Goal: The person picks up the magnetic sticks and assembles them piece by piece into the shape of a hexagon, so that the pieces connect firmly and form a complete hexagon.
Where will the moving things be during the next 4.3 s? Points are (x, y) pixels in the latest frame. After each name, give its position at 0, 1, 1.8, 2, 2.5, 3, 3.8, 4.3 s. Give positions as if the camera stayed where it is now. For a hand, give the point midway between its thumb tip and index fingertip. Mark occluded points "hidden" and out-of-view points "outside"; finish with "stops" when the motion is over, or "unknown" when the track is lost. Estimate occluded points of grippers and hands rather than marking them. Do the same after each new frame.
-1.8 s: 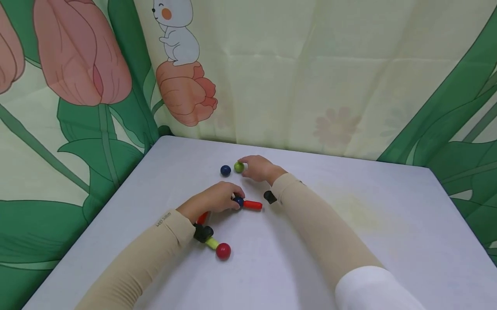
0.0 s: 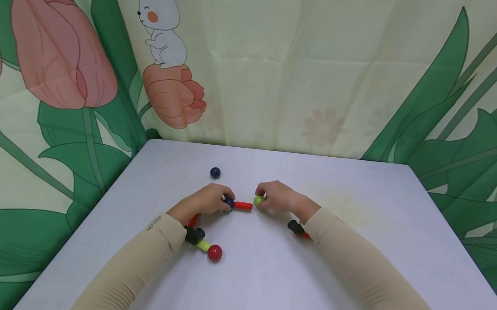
chain of magnetic sticks and balls: (230, 203) (228, 203) (202, 204) (199, 205) (195, 205) (196, 206) (199, 205) (204, 205)
green magnetic ball: (259, 201) (257, 205) (230, 198) (227, 199) (224, 199) (223, 198) (227, 200) (233, 202)
dark blue magnetic ball: (215, 172) (215, 172) (215, 172) (215, 172) (215, 172) (218, 176) (255, 181) (285, 198)
left hand: (234, 206) (232, 206) (206, 208) (204, 208) (202, 209) (201, 208) (205, 209) (210, 211)
right hand: (260, 202) (259, 204) (249, 191) (238, 182) (219, 174) (219, 177) (253, 184) (282, 202)

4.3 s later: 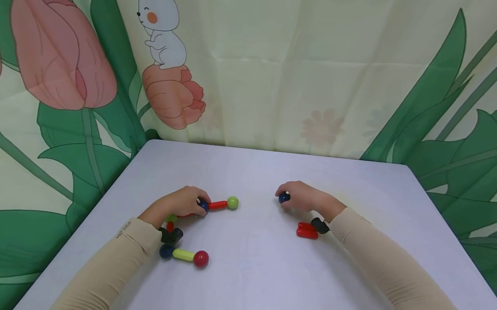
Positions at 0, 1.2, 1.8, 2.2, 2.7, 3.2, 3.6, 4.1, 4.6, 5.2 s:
chain of magnetic sticks and balls: (203, 206) (213, 206) (218, 208) stops
green magnetic ball: (232, 202) (242, 207) (247, 208) stops
dark blue magnetic ball: (284, 198) (296, 207) (271, 201) (267, 201) (270, 202) (277, 209) (275, 209) (273, 208) (274, 207) (277, 211)
red magnetic stick: (306, 226) (291, 218) (265, 211) (261, 211) stops
left hand: (210, 211) (219, 212) (224, 212) stops
right hand: (281, 202) (293, 214) (268, 206) (263, 205) (266, 206) (274, 216) (273, 216) (272, 215) (271, 213) (287, 212)

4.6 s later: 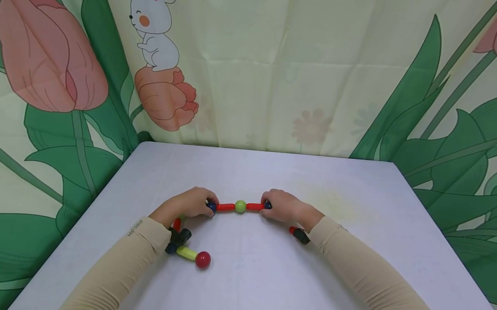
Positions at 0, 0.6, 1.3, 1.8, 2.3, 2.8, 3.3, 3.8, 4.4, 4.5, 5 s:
chain of magnetic sticks and balls: (211, 207) (211, 207) (208, 207) (198, 210) stops
green magnetic ball: (241, 206) (241, 206) (236, 205) (225, 199) (223, 199) (223, 200) (223, 201) (222, 201) (221, 199) (221, 198) (220, 194)
dark blue magnetic ball: (267, 205) (270, 209) (265, 203) (251, 191) (249, 190) (249, 190) (249, 194) (250, 198) (249, 206) (248, 207) (243, 208)
red magnetic stick: (255, 207) (255, 207) (251, 204) (238, 195) (236, 195) (236, 194) (236, 197) (236, 200) (236, 203) stops
red magnetic stick: (294, 231) (294, 231) (298, 229) (291, 222) (275, 199) (262, 192) (261, 196) (261, 203) (260, 219) (258, 221) (249, 225)
left hand: (217, 211) (217, 212) (213, 211) (203, 215) (213, 208) (213, 209) (213, 209) (209, 233) (208, 264) (213, 263) (230, 257)
right hand: (265, 211) (280, 210) (300, 229) (294, 223) (277, 203) (264, 195) (263, 197) (262, 204) (257, 212) (256, 213) (249, 214)

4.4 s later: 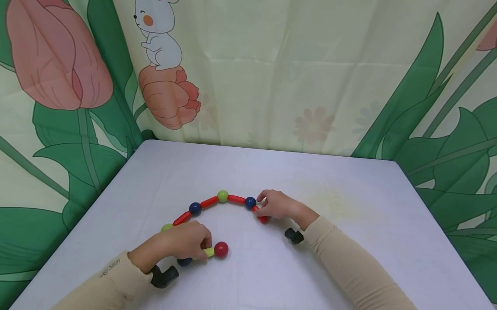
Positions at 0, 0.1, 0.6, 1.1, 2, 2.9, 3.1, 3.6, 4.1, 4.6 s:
chain of magnetic sticks and balls: (195, 208) (195, 208) (198, 208) (198, 209) (200, 210) (213, 209) (213, 208) (214, 212) (219, 220) (236, 232)
dark blue magnetic ball: (250, 203) (249, 204) (244, 205) (244, 206) (244, 205) (252, 196) (253, 197) (252, 191) (252, 191) (240, 189)
red magnetic stick: (260, 215) (259, 217) (250, 221) (246, 221) (248, 221) (258, 208) (259, 208) (262, 199) (265, 199) (254, 189)
left hand: (209, 260) (214, 258) (231, 253) (235, 251) (241, 246) (223, 212) (223, 211) (224, 218) (230, 216) (233, 219)
right hand: (258, 209) (257, 210) (250, 211) (247, 211) (248, 210) (260, 201) (263, 206) (270, 196) (280, 203) (272, 203)

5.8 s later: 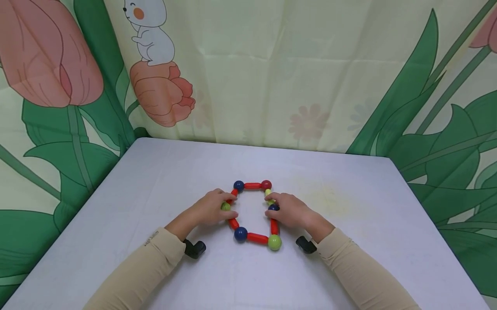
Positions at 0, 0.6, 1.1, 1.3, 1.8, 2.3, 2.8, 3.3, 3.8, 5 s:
chain of magnetic sticks and balls: (241, 233) (228, 222) (228, 222) (229, 223) (236, 237) (246, 242) stops
green magnetic ball: (226, 208) (224, 197) (223, 197) (222, 196) (232, 207) (237, 213) (237, 210) (234, 211) (232, 213) (236, 210)
left hand: (239, 209) (234, 200) (233, 197) (231, 197) (242, 208) (251, 214) (249, 212) (247, 213) (231, 216) (242, 213)

